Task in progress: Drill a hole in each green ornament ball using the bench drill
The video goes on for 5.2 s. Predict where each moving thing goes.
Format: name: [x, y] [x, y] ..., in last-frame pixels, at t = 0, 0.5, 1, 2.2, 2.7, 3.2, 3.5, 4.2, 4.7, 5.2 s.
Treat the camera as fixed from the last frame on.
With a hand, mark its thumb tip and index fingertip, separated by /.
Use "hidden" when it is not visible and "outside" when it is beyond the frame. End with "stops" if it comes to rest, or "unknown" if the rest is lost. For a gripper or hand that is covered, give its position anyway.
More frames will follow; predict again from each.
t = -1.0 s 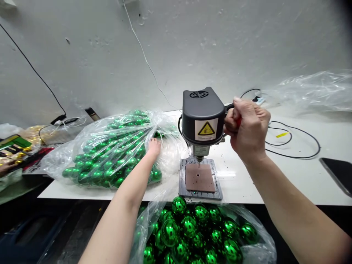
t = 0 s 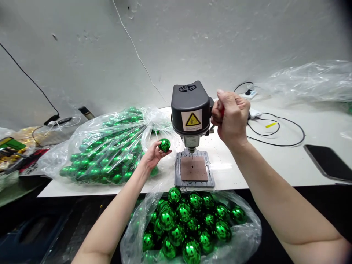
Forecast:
green ornament ball: [164, 145] [187, 157] [193, 162] [186, 166] hidden hidden hidden hidden hidden hidden
green ornament ball: hidden hidden hidden hidden hidden [160, 136] [164, 150] [190, 161] [191, 160] [195, 162]
left hand: [163, 141]/[164, 141] [189, 162]/[184, 154] [196, 170]/[190, 156] [190, 177]/[185, 165] unknown
right hand: [217, 88]/[224, 112] [223, 82]/[225, 110] [224, 84]/[226, 111] [214, 88]/[222, 108] [213, 89]/[220, 107] [212, 88]/[219, 106] [213, 85]/[221, 106] [215, 79]/[223, 104] [214, 87]/[226, 110] [216, 87]/[227, 112]

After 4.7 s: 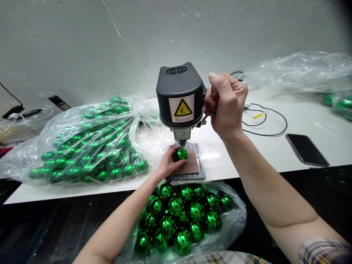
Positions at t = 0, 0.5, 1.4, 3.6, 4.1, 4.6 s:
drill feed lever with red knob: [209, 107] [210, 107] [210, 133] [207, 106] stops
large clear plastic bag of green balls: [88, 144] [88, 144] [88, 144] hidden [108, 138] [103, 139]
right hand: [208, 68]/[221, 98] [211, 67]/[222, 100] [209, 137]/[222, 151] [205, 84]/[215, 104] [206, 81]/[217, 103] [207, 76]/[216, 104]

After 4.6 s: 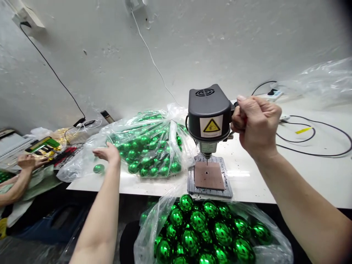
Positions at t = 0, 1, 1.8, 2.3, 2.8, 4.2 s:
green ornament ball: hidden [172, 152] [191, 169] [202, 168] [186, 173] [187, 209]
drill feed lever with red knob: [238, 121] [238, 125] [239, 126] [239, 117] [247, 117] [256, 129]
open clear plastic bag of green balls: [209, 232] [209, 232] [209, 232] [209, 232] [209, 232] outside
left hand: [114, 137]/[108, 136] [174, 157]/[174, 152] [193, 167]/[188, 157] [205, 172]/[200, 158] [186, 177]/[185, 163] outside
right hand: [237, 97]/[247, 121] [238, 98]/[249, 121] [242, 89]/[252, 111] [234, 88]/[243, 99] [255, 83]/[257, 95] outside

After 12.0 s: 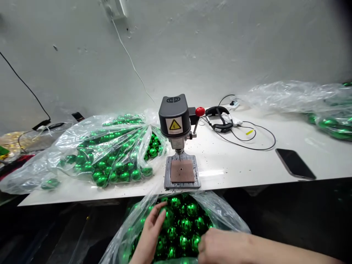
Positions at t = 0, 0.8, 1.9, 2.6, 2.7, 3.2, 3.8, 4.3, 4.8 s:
green ornament ball: hidden [163, 158] [180, 165] [181, 166] [181, 167] [182, 167] [182, 167] [177, 170] hidden
drill feed lever with red knob: [199, 117] [197, 119] [197, 119] [197, 120] [197, 120] [197, 137] [199, 146] [195, 128] [196, 126]
left hand: [165, 208]/[166, 202] [160, 153]/[160, 153] [182, 166]/[177, 161] [185, 171]/[179, 161] [185, 171]/[179, 160] [185, 172]/[180, 161] [185, 172]/[180, 161] [182, 176]/[175, 166] [156, 156]/[157, 148]
right hand: outside [192, 101]/[193, 110] [192, 87]/[192, 100] [196, 87]/[192, 107] [195, 87]/[192, 107] [194, 116]/[196, 136] [195, 149]/[200, 162] [196, 97]/[193, 120] [193, 103]/[193, 119]

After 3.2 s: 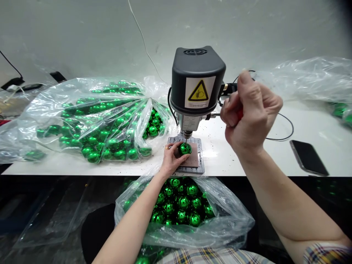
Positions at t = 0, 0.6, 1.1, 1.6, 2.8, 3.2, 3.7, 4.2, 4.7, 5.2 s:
green ornament ball: hidden hidden hidden hidden [179, 146] [185, 147] [185, 148] [186, 149] [186, 149] [187, 187]
drill feed lever with red knob: [228, 114] [223, 129] [226, 100] [226, 100] [223, 94] [223, 94] [223, 96] [221, 122] [218, 131] [223, 98]
left hand: [189, 155]/[183, 143] [189, 155]/[183, 143] [185, 160]/[178, 148] [156, 135]/[157, 126] [181, 146]/[176, 144] [188, 151]/[181, 143] [188, 154]/[183, 142] [189, 154]/[183, 142] [188, 154]/[183, 142] [182, 169]/[177, 157]
right hand: [242, 73]/[232, 112] [222, 133]/[222, 151] [266, 23]/[232, 83] [239, 49]/[230, 82] [262, 19]/[228, 77] [263, 21]/[228, 76] [262, 25]/[230, 80] [232, 110]/[226, 139] [214, 135]/[222, 154] [239, 45]/[231, 82]

